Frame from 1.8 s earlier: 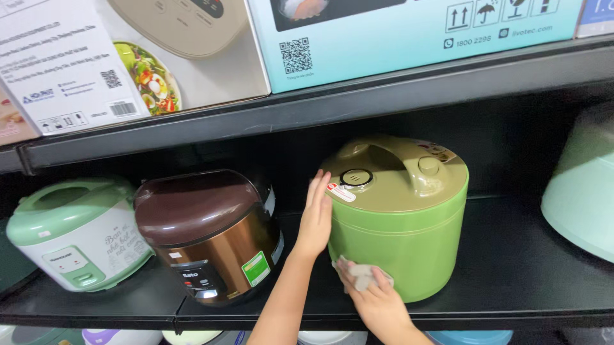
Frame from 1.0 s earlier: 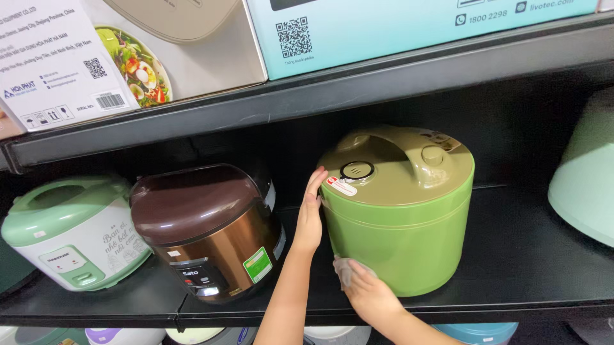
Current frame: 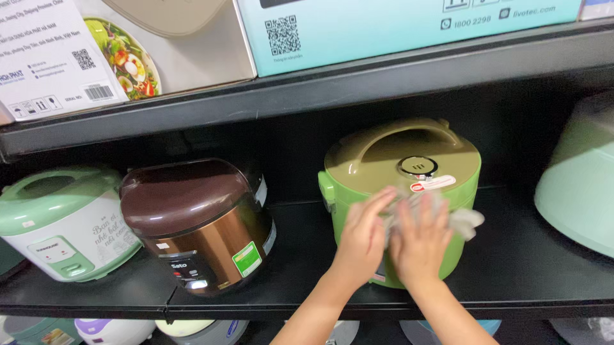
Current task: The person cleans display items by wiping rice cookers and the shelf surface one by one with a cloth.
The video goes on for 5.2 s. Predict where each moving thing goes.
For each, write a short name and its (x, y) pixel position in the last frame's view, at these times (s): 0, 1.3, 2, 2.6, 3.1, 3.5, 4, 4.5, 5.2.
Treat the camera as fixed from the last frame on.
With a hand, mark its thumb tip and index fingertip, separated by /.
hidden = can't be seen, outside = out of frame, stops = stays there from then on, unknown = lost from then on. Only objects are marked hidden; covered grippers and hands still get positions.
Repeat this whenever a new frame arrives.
grey cleaning cloth: (430, 215) (416, 215) (460, 179) (432, 207) (427, 155) (435, 180) (439, 179) (438, 188) (434, 197)
lime green rice cooker: (403, 203) (401, 205) (389, 207) (378, 219) (377, 217) (393, 214) (380, 208) (382, 209) (378, 216)
left hand: (380, 224)/(393, 194) (328, 203)/(338, 181) (434, 215)/(430, 184) (340, 211)/(353, 209) (389, 263)/(355, 216) (383, 241)/(338, 198) (396, 216)/(387, 188) (408, 221)/(402, 198) (371, 230)/(354, 195)
right hand: (397, 230)/(404, 203) (394, 238)/(403, 208) (457, 182)/(454, 169) (421, 211)/(427, 203) (405, 154)/(416, 153) (430, 165)/(432, 154) (439, 169)/(434, 163) (439, 181)/(431, 177) (431, 183)/(423, 180)

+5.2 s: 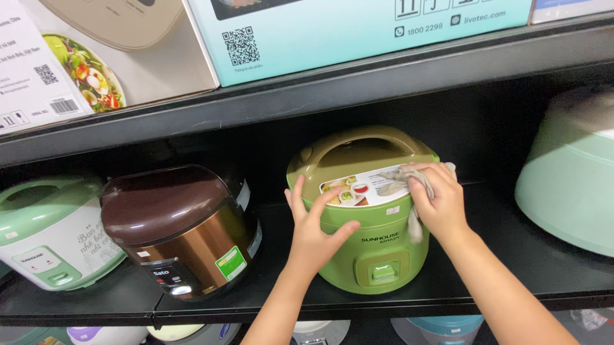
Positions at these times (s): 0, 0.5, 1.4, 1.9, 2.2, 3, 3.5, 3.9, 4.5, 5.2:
grey cleaning cloth: (415, 192) (417, 189) (327, 245) (271, 224) (229, 196) (145, 221) (191, 221) (207, 251) (263, 249) (249, 275)
lime green rice cooker: (365, 211) (377, 205) (373, 202) stops
brown and copper rice cooker: (180, 232) (180, 232) (180, 232) (180, 232) (157, 226) (117, 225) (132, 229) (118, 226) (135, 224) (128, 222)
left hand: (354, 226)/(337, 191) (350, 221)/(336, 188) (171, 267)/(165, 252) (141, 249)/(132, 234) (155, 220)/(146, 195) (107, 232)/(151, 203) (124, 229)/(163, 203) (136, 225)/(160, 198) (157, 223)/(169, 199) (140, 222)/(168, 200)
right hand: (411, 178)/(405, 175) (413, 180)/(409, 177) (333, 228)/(327, 219) (273, 206)/(270, 196) (233, 188)/(239, 173) (147, 225)/(140, 204) (189, 226)/(184, 203) (193, 257)/(186, 240) (263, 240)/(278, 226) (246, 286)/(235, 271)

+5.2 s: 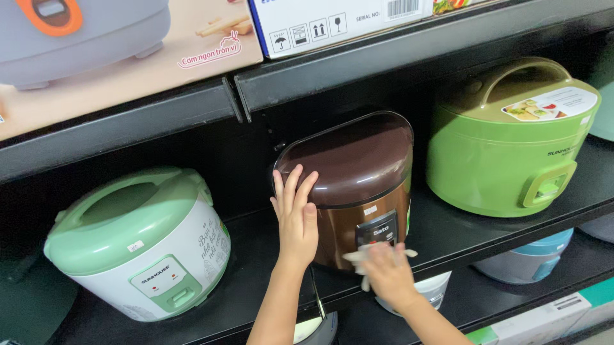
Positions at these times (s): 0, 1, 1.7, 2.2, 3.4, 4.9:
grey cleaning cloth: (372, 259) (316, 213) (351, 192) (404, 155) (332, 248) (364, 235)
brown and copper rice cooker: (347, 190) (346, 193) (349, 192) (345, 193) (340, 200) (334, 192)
left hand: (312, 202)/(317, 176) (255, 170)/(264, 158) (286, 166)/(263, 148) (313, 218)/(289, 184) (258, 202)/(272, 178) (320, 203)/(324, 169)
right hand: (369, 272)/(357, 258) (299, 226)/(294, 202) (340, 214)/(333, 180) (407, 151)/(394, 138) (317, 262)/(303, 236) (348, 241)/(362, 217)

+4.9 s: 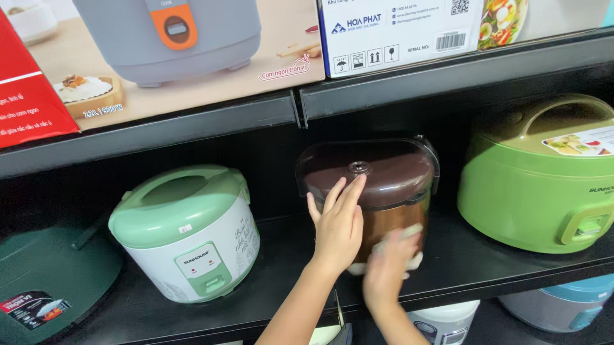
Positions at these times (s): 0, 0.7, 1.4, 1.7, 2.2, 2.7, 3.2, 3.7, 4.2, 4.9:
grey cleaning cloth: (393, 249) (382, 264) (390, 280) (387, 222) (343, 195) (408, 192) (389, 196) (427, 174) (432, 189) (405, 212)
brown and copper rice cooker: (368, 203) (377, 206) (373, 207) (376, 208) (374, 207) (370, 212) (372, 211) (371, 215) (366, 218) (353, 221)
left hand: (356, 209)/(363, 178) (312, 198)/(296, 170) (314, 197)/(323, 178) (309, 192)/(323, 176) (285, 184)/(288, 159) (323, 185)/(323, 174) (348, 193)/(348, 177) (351, 195)/(354, 181) (336, 193)/(339, 188) (356, 222)/(339, 188)
right hand: (377, 252)/(393, 231) (377, 277)/(366, 253) (358, 294)/(344, 275) (377, 234)/(364, 206) (312, 192)/(308, 171) (409, 178)/(401, 169) (380, 178)/(377, 167) (450, 145)/(443, 145) (453, 162)/(442, 166) (420, 180)/(404, 184)

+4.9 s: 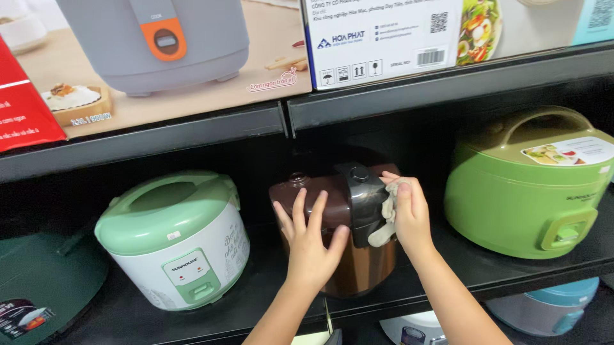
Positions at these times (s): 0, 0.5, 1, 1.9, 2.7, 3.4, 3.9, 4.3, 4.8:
grey cleaning cloth: (388, 215) (371, 240) (426, 214) (416, 215) (427, 204) (300, 343) (303, 326) (289, 296) (273, 281)
brown and copper rice cooker: (340, 224) (365, 222) (376, 213) (370, 209) (380, 200) (374, 205) stops
left hand: (341, 226)/(324, 192) (320, 203)/(314, 189) (365, 228)/(332, 187) (306, 187)/(299, 166) (360, 243)/(319, 208) outside/(299, 330) outside/(265, 328) (253, 293)/(257, 284) (270, 300)/(258, 273)
right hand: (401, 184)/(387, 188) (380, 217)/(373, 214) (444, 168)/(430, 172) (433, 181)/(422, 185) (444, 177)/(437, 176) (304, 328)/(296, 323) (319, 322)/(315, 309) (288, 316)/(289, 306) (277, 298)/(274, 282)

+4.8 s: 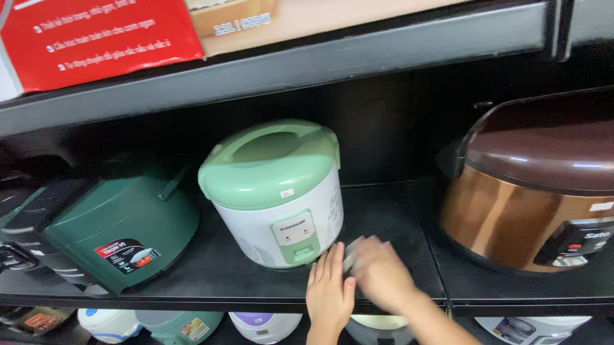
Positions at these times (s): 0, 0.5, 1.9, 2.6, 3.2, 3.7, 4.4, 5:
grey cleaning cloth: (353, 255) (376, 234) (428, 272) outside outside outside outside outside
left hand: (353, 276)/(339, 245) (358, 278)/(334, 243) (413, 309)/(396, 272) outside/(540, 303) outside outside outside outside
right hand: (357, 274)/(353, 256) (356, 262)/(358, 239) (426, 295)/(420, 276) outside outside outside outside outside

